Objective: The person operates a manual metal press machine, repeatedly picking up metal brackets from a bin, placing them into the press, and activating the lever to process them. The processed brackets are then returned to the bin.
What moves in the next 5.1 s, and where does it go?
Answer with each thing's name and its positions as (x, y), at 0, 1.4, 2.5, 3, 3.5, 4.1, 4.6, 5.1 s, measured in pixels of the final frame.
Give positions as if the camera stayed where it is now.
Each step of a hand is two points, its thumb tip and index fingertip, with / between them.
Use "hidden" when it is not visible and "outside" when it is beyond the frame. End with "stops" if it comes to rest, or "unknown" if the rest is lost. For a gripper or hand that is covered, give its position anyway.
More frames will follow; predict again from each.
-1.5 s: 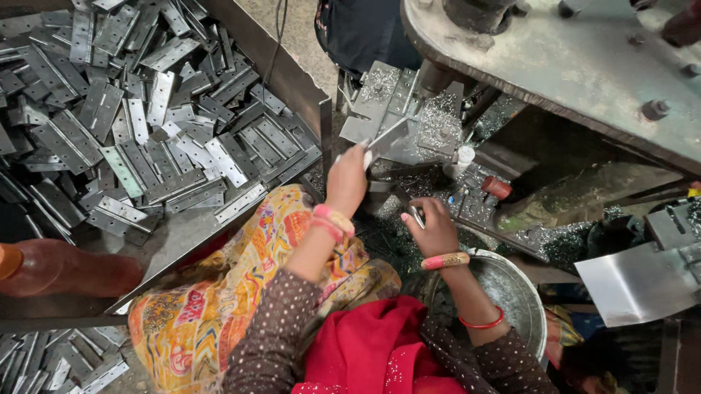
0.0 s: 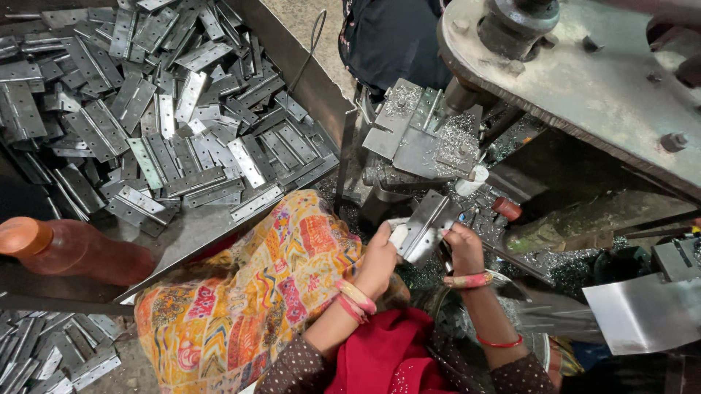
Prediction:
metal press lever handle: (444, 252) (422, 223) (426, 220) (416, 243) (417, 240) (416, 241) (429, 209) (429, 217)
steel hinge bracket: (425, 227) (417, 136) (420, 138) (421, 129) (427, 118) (430, 110) (420, 152) (423, 128)
left hand: (401, 236)/(407, 225) (412, 168)/(412, 160) (415, 166)/(413, 157) (417, 150)/(413, 148) (421, 147)/(418, 146) (417, 137)/(416, 136) (413, 189)/(413, 177) (426, 154)/(426, 148)
right hand: (444, 232)/(435, 229) (412, 243)/(430, 221) (410, 245)/(438, 222) (406, 259)/(425, 244) (408, 260)/(427, 242) (406, 261)/(425, 247) (431, 217)/(461, 193) (433, 217)/(463, 198)

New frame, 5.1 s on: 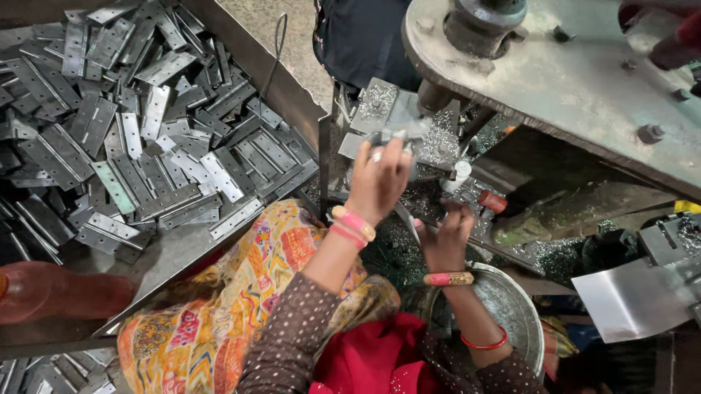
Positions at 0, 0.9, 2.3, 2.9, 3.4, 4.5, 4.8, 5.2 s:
metal press lever handle: (411, 223) (410, 225) (405, 242) (402, 245) (404, 243) (413, 232) stops
steel hinge bracket: (396, 134) (398, 146) (399, 123) (402, 122) (406, 113) (406, 106) stops
left hand: (402, 161)/(401, 155) (394, 175)/(391, 167) (399, 161)/(397, 157) (397, 161)/(396, 158) (397, 146)/(396, 150) (303, 173)/(297, 168) (224, 160)/(221, 149) (226, 167)/(220, 148)
right hand: (415, 223)/(444, 201) (407, 237)/(431, 216) (394, 261)/(411, 247) (392, 263)/(410, 251) (396, 259)/(415, 247) (403, 255)/(425, 238) (405, 256)/(428, 240) (406, 257)/(428, 244)

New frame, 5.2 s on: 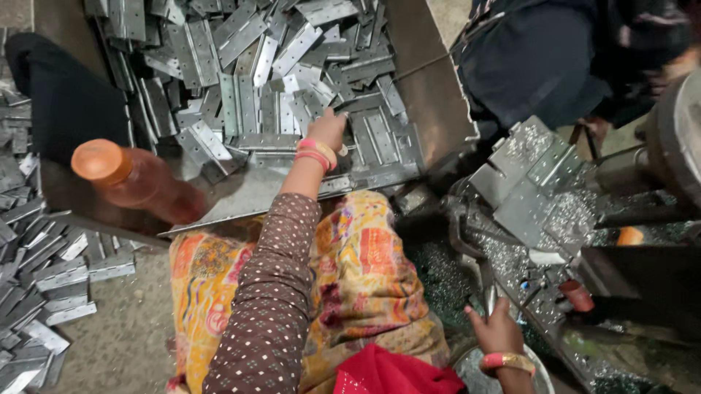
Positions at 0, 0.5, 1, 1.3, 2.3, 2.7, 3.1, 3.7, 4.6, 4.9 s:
metal press lever handle: (490, 293) (488, 294) (482, 291) (486, 291) (490, 284) (468, 294) (496, 282) (491, 283) (513, 305) (512, 299)
steel hinge bracket: (332, 129) (336, 110) (354, 175) (528, 211) (534, 194) (544, 190) (551, 185) (554, 172) (522, 230) (542, 227)
left hand: (339, 136)/(344, 114) (344, 128)/(346, 109) (370, 191)/(375, 184) (517, 261)/(523, 253) (523, 222)/(521, 211) (523, 223)/(520, 211) (527, 221)/(522, 217) (531, 202)/(526, 195) (506, 254)/(511, 241) (544, 236)/(551, 227)
right hand: (468, 310)/(497, 308) (468, 308)/(497, 305) (463, 307)/(493, 303) (466, 310)/(492, 308) (468, 306)/(496, 301) (452, 308)/(474, 307) (472, 305)/(503, 301) (470, 305)/(497, 306) (526, 292)/(551, 285) (529, 294)/(562, 289)

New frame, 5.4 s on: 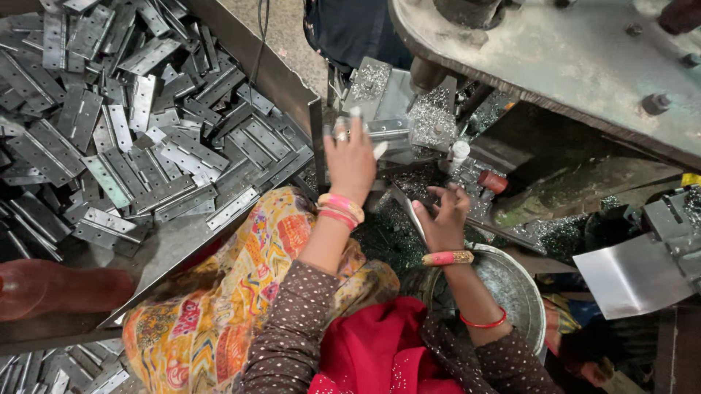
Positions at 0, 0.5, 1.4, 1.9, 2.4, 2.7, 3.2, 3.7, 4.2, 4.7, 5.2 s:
metal press lever handle: (413, 214) (411, 213) (400, 230) (401, 228) (407, 212) (400, 228) (400, 232) (415, 213) (415, 216) (410, 215) (403, 210)
steel hinge bracket: (381, 131) (376, 130) (391, 124) (395, 110) (397, 105) (397, 102) (401, 87) stops
steel hinge bracket: (193, 152) (193, 152) (193, 152) (193, 152) (193, 152) (193, 152) (193, 152) (193, 152) (183, 154) (221, 179) (385, 139)
left hand: (380, 146)/(364, 127) (366, 151)/(352, 139) (386, 153)/(383, 146) (387, 136)/(387, 132) (391, 140)/(389, 137) (390, 147)/(387, 146) (386, 126)/(387, 126) (256, 177)/(244, 162) (190, 160)/(166, 126) (215, 181)/(218, 169) (380, 174)/(381, 163)
right hand: (416, 205)/(432, 189) (413, 205)/(427, 191) (391, 250)/(412, 230) (397, 240)/(417, 226) (395, 238)/(417, 224) (390, 249)/(410, 236) (391, 248)/(408, 234) (404, 227)/(424, 219) (401, 230)/(420, 211) (399, 233)/(421, 217) (394, 235)/(416, 223)

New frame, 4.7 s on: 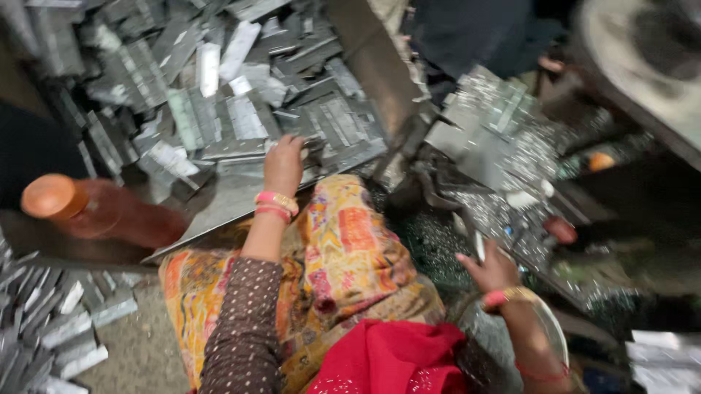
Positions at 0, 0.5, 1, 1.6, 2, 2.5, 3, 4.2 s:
metal press lever handle: (475, 241) (473, 234) (464, 241) (470, 238) (465, 236) (462, 246) (455, 252) (492, 251)
steel hinge bracket: (296, 150) (486, 159) (488, 141) (492, 131) (494, 136) (502, 125) (506, 109) (477, 143)
left hand: (297, 151)/(302, 140) (482, 197)/(486, 185) (486, 183)/(486, 170) (482, 164)/(479, 163) (483, 171)/(481, 165) (489, 164)/(486, 162) (493, 144)/(488, 144) (483, 159)/(485, 146)
right hand: (460, 257)/(485, 246) (457, 258)/(481, 251) (451, 262)/(475, 255) (453, 261)/(477, 254) (448, 262)/(477, 246) (447, 265)/(471, 256) (441, 267)/(464, 258) (511, 246)/(533, 238)

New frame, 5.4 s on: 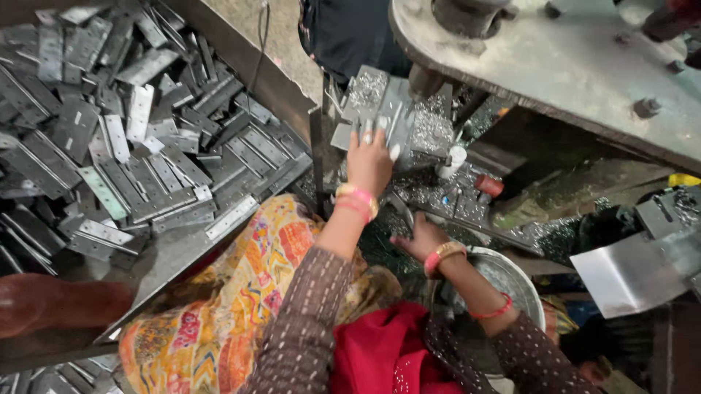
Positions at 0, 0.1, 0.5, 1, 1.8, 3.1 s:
metal press lever handle: (405, 214) (404, 224) (403, 225) (402, 233) (402, 224) (412, 210)
steel hinge bracket: (391, 127) (393, 119) (389, 124) (395, 109) (394, 109) (395, 119)
left hand: (393, 148)/(381, 137) (391, 143)/(384, 134) (386, 154)/(382, 148) (393, 148)/(391, 149) (389, 156)/(388, 155) (239, 256)/(236, 249)
right hand: (394, 242)/(414, 223) (395, 244)/(416, 230) (392, 245)/(412, 229) (394, 252)/(411, 236) (394, 249)/(414, 231) (415, 215)/(420, 215)

